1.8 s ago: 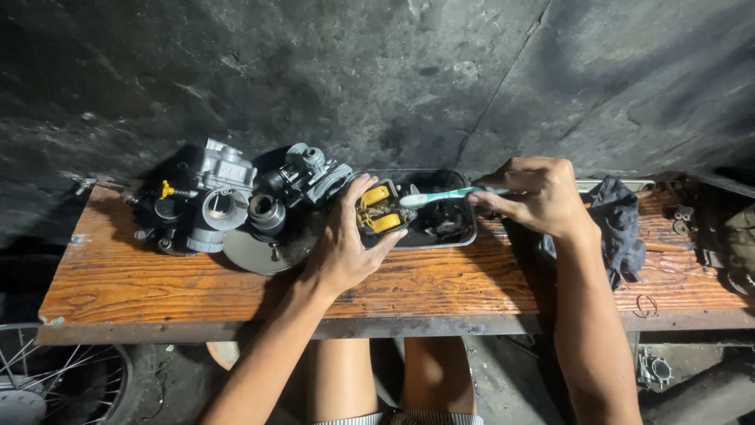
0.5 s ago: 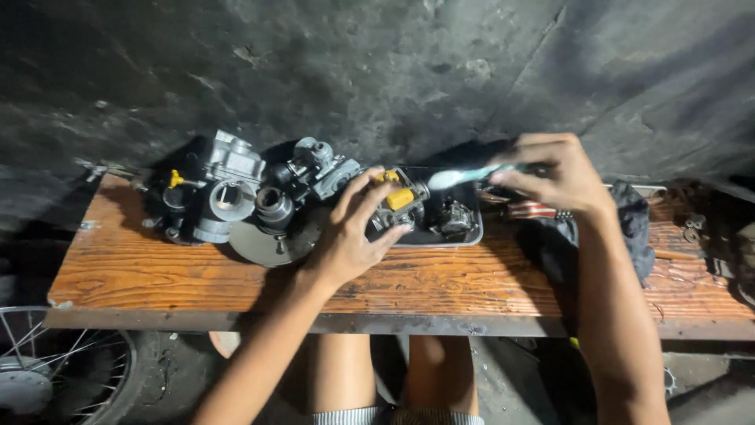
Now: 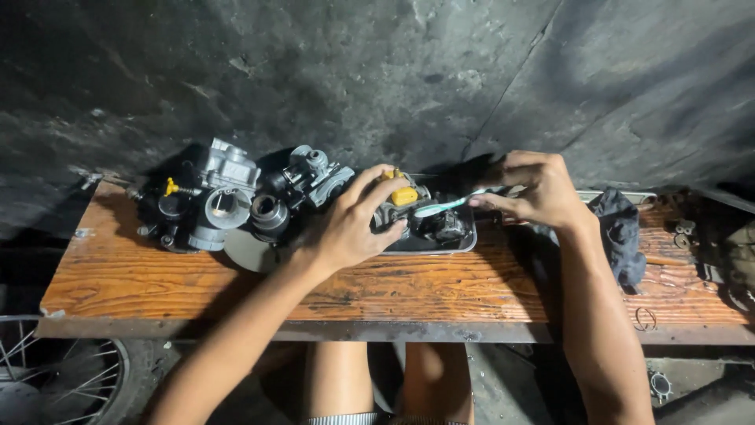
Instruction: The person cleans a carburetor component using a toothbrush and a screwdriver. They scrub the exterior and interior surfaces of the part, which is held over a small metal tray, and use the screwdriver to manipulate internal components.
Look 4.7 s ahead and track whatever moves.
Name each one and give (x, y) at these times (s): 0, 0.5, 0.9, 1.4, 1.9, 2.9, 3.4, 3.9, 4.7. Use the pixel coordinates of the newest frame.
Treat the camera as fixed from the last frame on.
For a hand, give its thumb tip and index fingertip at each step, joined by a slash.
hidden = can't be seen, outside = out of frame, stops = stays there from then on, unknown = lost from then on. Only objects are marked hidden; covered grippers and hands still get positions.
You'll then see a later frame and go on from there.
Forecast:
green and white toothbrush: (464, 201) (464, 192) (466, 186) (457, 203) (466, 183) (449, 213) (445, 215) (448, 214) (442, 210)
right hand: (474, 201)/(492, 195) (475, 197)/(504, 201) (479, 190)/(495, 189) (468, 204)/(475, 192) (480, 194)/(499, 201) (461, 213)/(481, 205) (456, 214)/(464, 201) (470, 210)/(475, 196) (452, 210)/(466, 202)

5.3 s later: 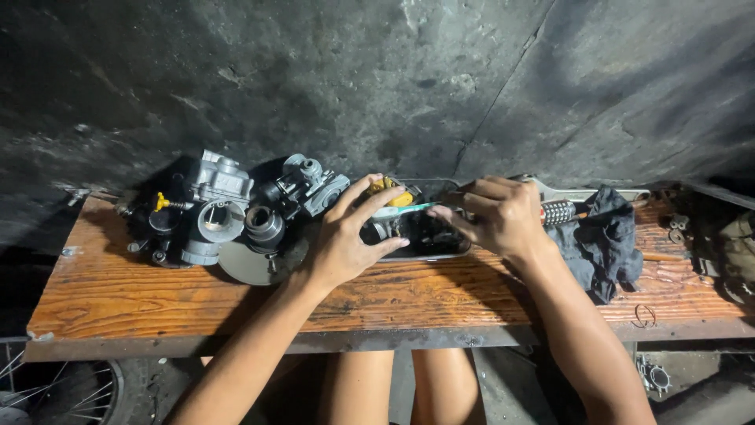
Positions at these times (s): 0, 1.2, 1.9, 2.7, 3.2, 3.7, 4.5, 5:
green and white toothbrush: (425, 207) (447, 219) (445, 221) (454, 218) (444, 225) (458, 206) (459, 183) (445, 198)
left hand: (402, 241)/(401, 191) (398, 239)/(402, 188) (398, 245)/(403, 189) (395, 241)/(403, 190) (392, 245)/(402, 190) (391, 247)/(399, 187) (399, 239)/(392, 220) (399, 235)/(377, 209)
right hand: (440, 209)/(460, 209) (459, 211)/(480, 204) (453, 220)/(472, 210) (468, 214)/(482, 203) (454, 221)/(479, 212) (470, 204)/(487, 195) (471, 189)/(492, 188) (466, 193)/(477, 206)

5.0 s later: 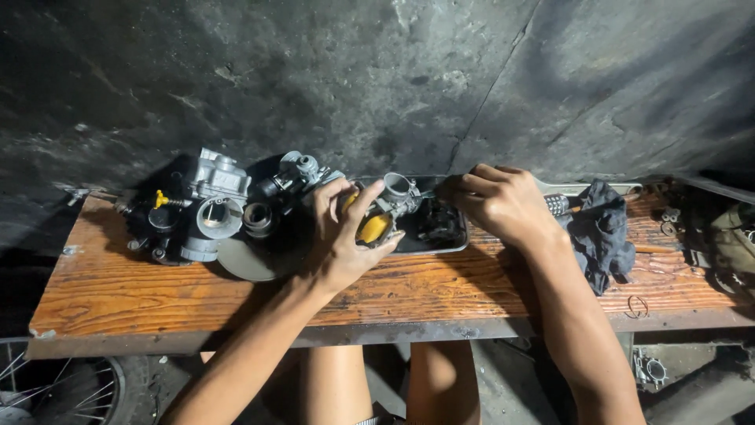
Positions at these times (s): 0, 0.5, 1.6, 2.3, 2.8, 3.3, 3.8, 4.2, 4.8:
green and white toothbrush: (439, 194) (465, 169) (436, 196) (438, 196) (431, 200) (433, 211) (443, 200) (440, 204) (437, 205)
left hand: (394, 231)/(371, 205) (413, 238)/(383, 187) (403, 241)/(384, 180) (406, 243)/(384, 172) (406, 244)/(380, 168) (407, 246)/(381, 170) stops
right hand: (459, 188)/(471, 201) (487, 178)/(488, 176) (453, 201)/(452, 194) (455, 197)/(454, 189) (451, 199)/(448, 194) (450, 209)/(448, 203) (459, 205)/(458, 200) stops

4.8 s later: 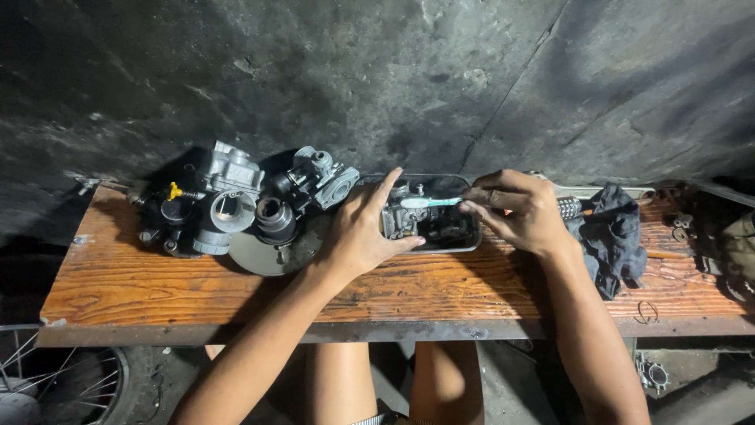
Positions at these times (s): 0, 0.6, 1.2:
left hand: (418, 241)/(399, 170) (423, 227)/(415, 189) (373, 221)/(365, 216)
right hand: (471, 201)/(469, 195) (478, 204)/(475, 192) (369, 178)/(382, 175)

